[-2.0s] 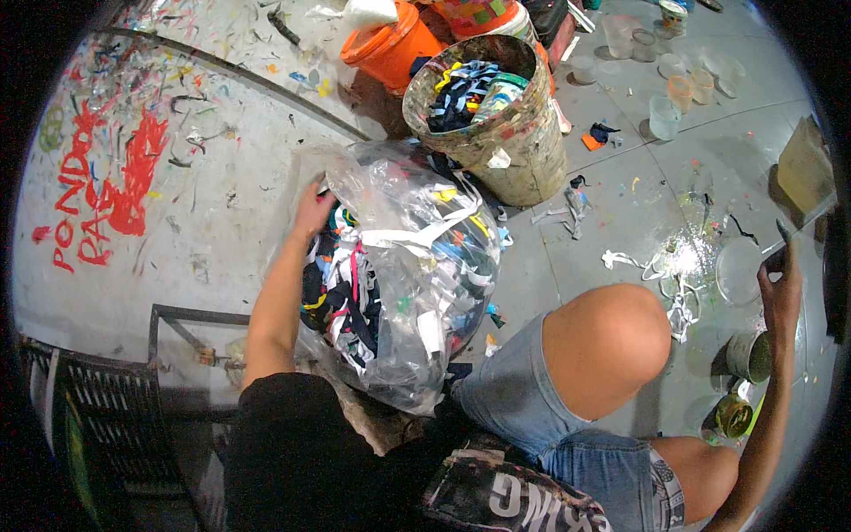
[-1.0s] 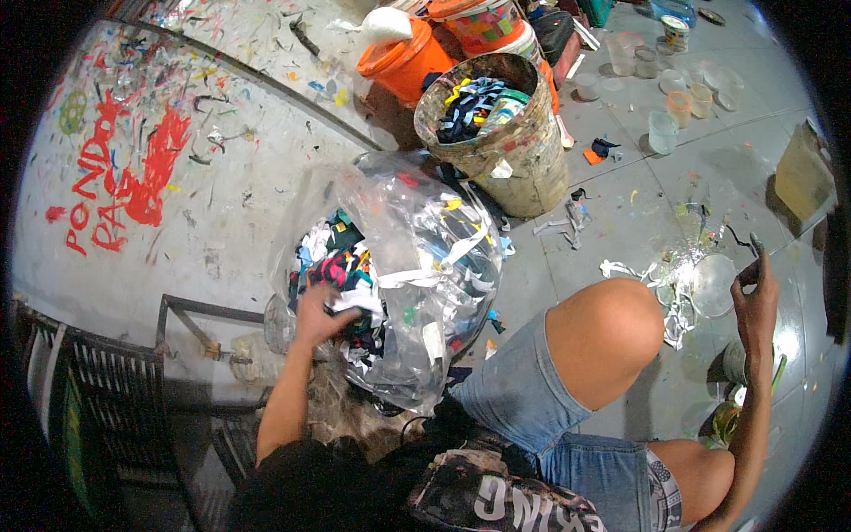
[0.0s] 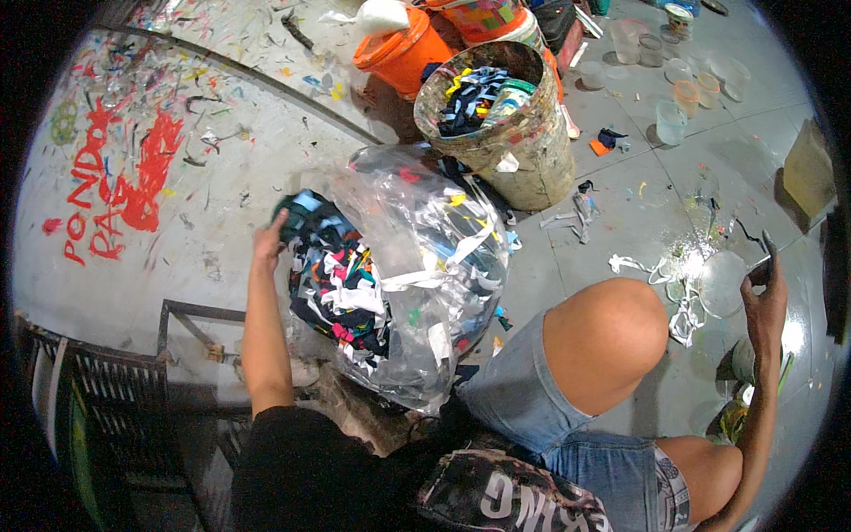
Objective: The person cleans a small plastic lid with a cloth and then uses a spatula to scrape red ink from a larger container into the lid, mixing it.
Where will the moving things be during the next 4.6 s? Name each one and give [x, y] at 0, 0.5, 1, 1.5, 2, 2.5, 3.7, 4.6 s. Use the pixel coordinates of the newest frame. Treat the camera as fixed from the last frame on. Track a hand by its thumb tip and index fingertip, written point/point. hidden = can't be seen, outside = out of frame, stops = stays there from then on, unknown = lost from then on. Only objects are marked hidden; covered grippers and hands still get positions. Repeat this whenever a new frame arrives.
clear round plastic lid: [723, 283] [729, 281] [730, 280] [730, 282] [738, 283] [734, 285] [737, 325] [684, 243]
dark green cloth: [295, 217] [306, 261] [317, 247] [262, 208] [262, 213] [341, 270] [639, 309] [639, 309]
light blue fabric strip: [307, 202] [339, 251] [339, 251] [300, 197] [339, 240] hidden hidden hidden
left hand: [285, 211]/[286, 221] [291, 265]/[283, 260] [314, 260]/[302, 249] [226, 203]/[241, 195] [213, 164]/[227, 170] [358, 226]/[350, 220] [662, 286]/[669, 251] [695, 209]/[701, 243]
right hand: [752, 281]/[767, 235] [759, 283]/[777, 239] [758, 280]/[778, 238] [757, 283]/[776, 242] [767, 285]/[786, 245] [762, 286]/[782, 243] [761, 331]/[784, 303] [593, 492]/[589, 505]

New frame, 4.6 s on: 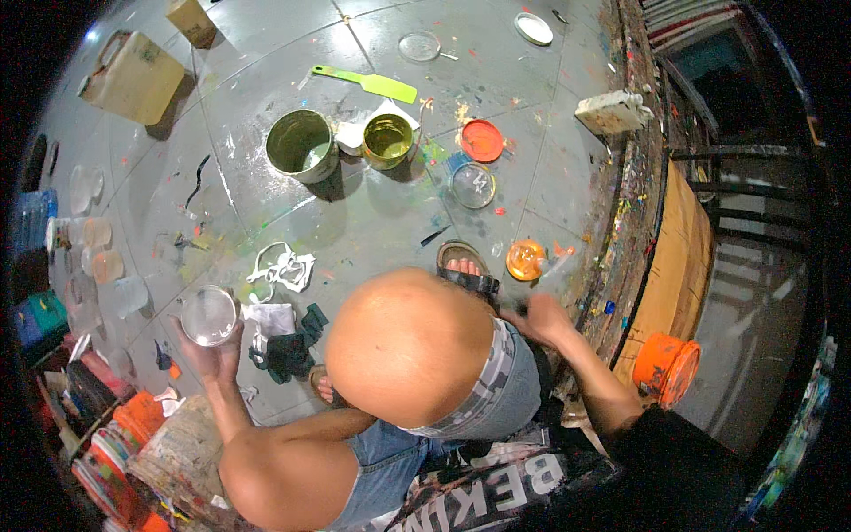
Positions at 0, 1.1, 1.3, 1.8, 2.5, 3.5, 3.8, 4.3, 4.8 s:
clear round plastic lid: [209, 315] [243, 296] [255, 271] [265, 276] [262, 277] [269, 272] [274, 270] [266, 277] [260, 279]
orange spray bottle: [525, 261] [479, 236] [364, 276] [342, 294] [342, 283] [317, 306] [310, 307] [341, 301] [327, 272]
left hand: [174, 314]/[204, 288] [206, 295]/[239, 255] [220, 270]/[249, 230] [226, 274]/[254, 241] [225, 278]/[250, 245] [233, 272]/[256, 243] [235, 273]/[260, 242] [232, 282]/[255, 249] [232, 269]/[251, 254]
right hand: [501, 311]/[521, 297] [475, 231]/[482, 212] [331, 286]/[335, 260] [301, 303]/[315, 278] [296, 279]/[315, 251] [311, 312]/[315, 287] [305, 307]/[312, 283] [317, 300]/[327, 273] [313, 258]/[313, 230]

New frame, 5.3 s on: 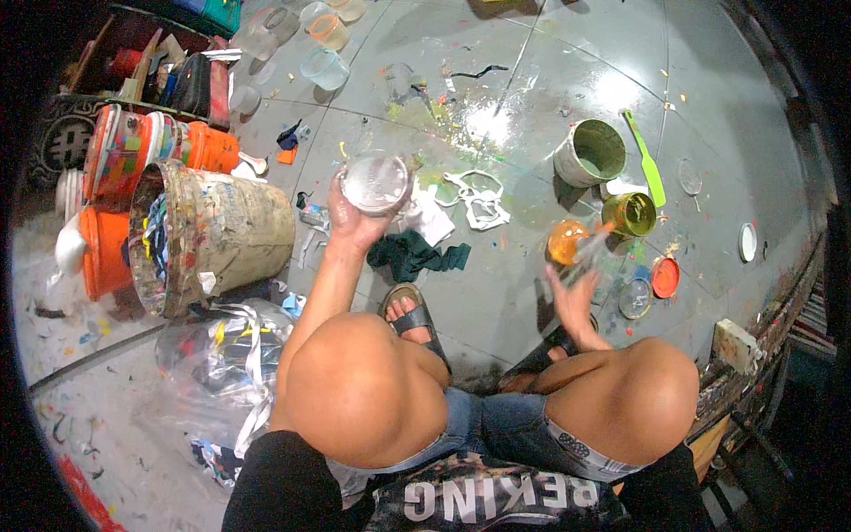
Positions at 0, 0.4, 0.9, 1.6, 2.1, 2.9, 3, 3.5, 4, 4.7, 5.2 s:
clear round plastic lid: [375, 182] [353, 193] [355, 186] [342, 23] outside [414, 9] [416, 14] [429, 27] [446, 47] [444, 19] outside
dark green cloth: [415, 255] [415, 255] [397, 275] [326, 110] [403, 61] outside outside [504, 23] outside [504, 18] [534, 45]
left hand: [341, 167]/[383, 154] [322, 177]/[362, 164] [314, 163]/[363, 152] outside outside outside outside outside outside/[476, 1] outside outside
right hand: [543, 270]/[579, 256] [460, 278]/[452, 268] [445, 263]/[451, 241] [395, 76]/[394, 65] [396, 53]/[397, 57] [448, 47]/[445, 41] [456, 47]/[453, 41] [468, 19]/outside [473, 25]/[455, 5] [477, 9]/[490, 3] outside

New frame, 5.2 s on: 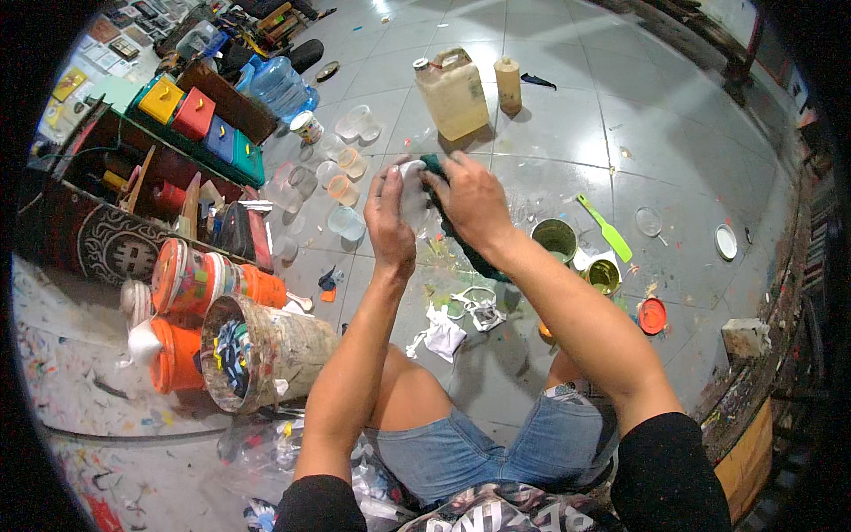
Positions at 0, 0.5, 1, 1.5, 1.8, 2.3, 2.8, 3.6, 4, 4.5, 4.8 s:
dark green cloth: [452, 226] [435, 234] [424, 251] [444, 237] [486, 179] [415, 271] [514, 184] [463, 231] [415, 283] [477, 203] [427, 278]
left hand: [393, 174]/[404, 156] [400, 178]/[412, 159] [387, 187]/[400, 162] [381, 171]/[389, 153] [384, 171]/[403, 153] [354, 170]/[405, 149] [406, 173]/[423, 162] [423, 187]/[432, 169] [414, 193]/[428, 168] [400, 185]/[414, 155] [388, 186]/[407, 160]
right hand: [432, 177]/[443, 172] [424, 189]/[438, 192] [402, 222]/[414, 244] [428, 185]/[443, 180] [430, 183]/[448, 182] [426, 194]/[441, 192] [440, 187]/[454, 177] [416, 222]/[413, 242] [411, 227]/[413, 241] [418, 208]/[423, 222] [403, 227]/[410, 250]

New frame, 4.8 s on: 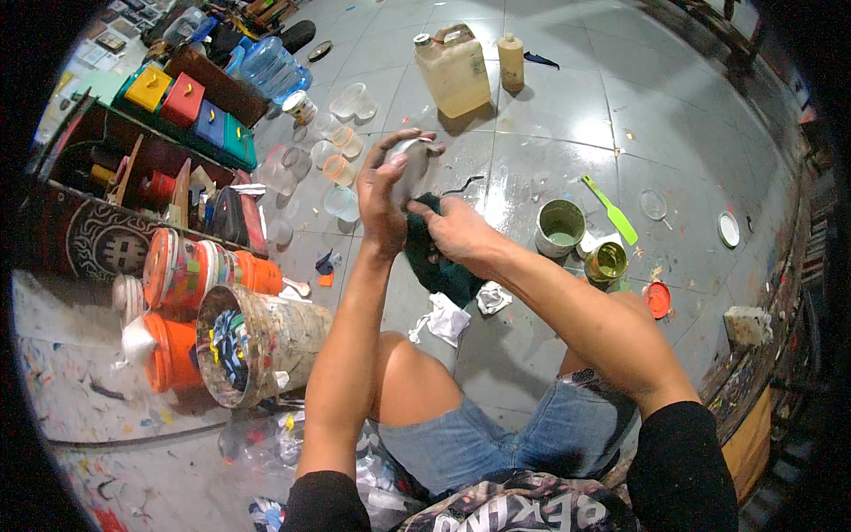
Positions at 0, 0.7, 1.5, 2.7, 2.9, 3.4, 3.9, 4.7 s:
clear round plastic lid: [408, 169] [411, 197] [421, 221] [396, 192] [391, 189] [402, 179] [400, 185] [391, 188]
dark green cloth: [436, 259] [476, 139] [468, 218] [407, 184] [418, 187] [413, 170] [420, 222] [415, 208]
left hand: [399, 160]/[417, 133] [376, 158]/[426, 164] [374, 157]/[444, 184] [338, 155]/[392, 146] [335, 157]/[383, 148] [354, 151]/[398, 147] [345, 165]/[404, 151] [320, 170]/[392, 158]
right hand: [410, 206]/[417, 229] [474, 102]/[477, 103] [423, 175]/[421, 172] [401, 194]/[410, 180] [411, 197]/[422, 186] [413, 183]/[420, 171] [421, 222]/[419, 215] [411, 213]/[416, 196]

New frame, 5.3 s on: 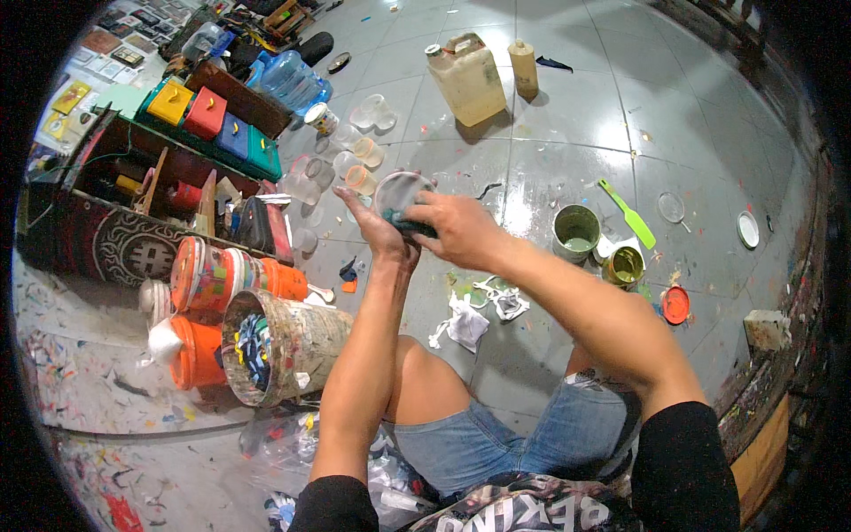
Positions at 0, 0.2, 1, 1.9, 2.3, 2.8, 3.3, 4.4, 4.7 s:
clear round plastic lid: [402, 201] [408, 202] [434, 214] [434, 211] [402, 196] [391, 193] [402, 194] [402, 203] [387, 206]
dark green cloth: [415, 226] [430, 206] [425, 175] [440, 177] [455, 256] [428, 188] [431, 201] [429, 199] [443, 255]
left hand: [333, 190]/[404, 169] [335, 184]/[398, 164] [365, 168]/[437, 171] [391, 162]/[427, 161] [357, 189]/[397, 158] [325, 186]/[392, 155] [350, 176]/[408, 161] [350, 168]/[405, 175] [315, 186]/[382, 169]
right hand: [418, 228]/[413, 214] [435, 212]/[437, 200] [441, 186]/[436, 176] [436, 187]/[446, 171] [415, 219]/[427, 224] [436, 203]/[428, 192] [442, 222]/[432, 215] [439, 215]/[431, 208] [416, 242]/[410, 228]

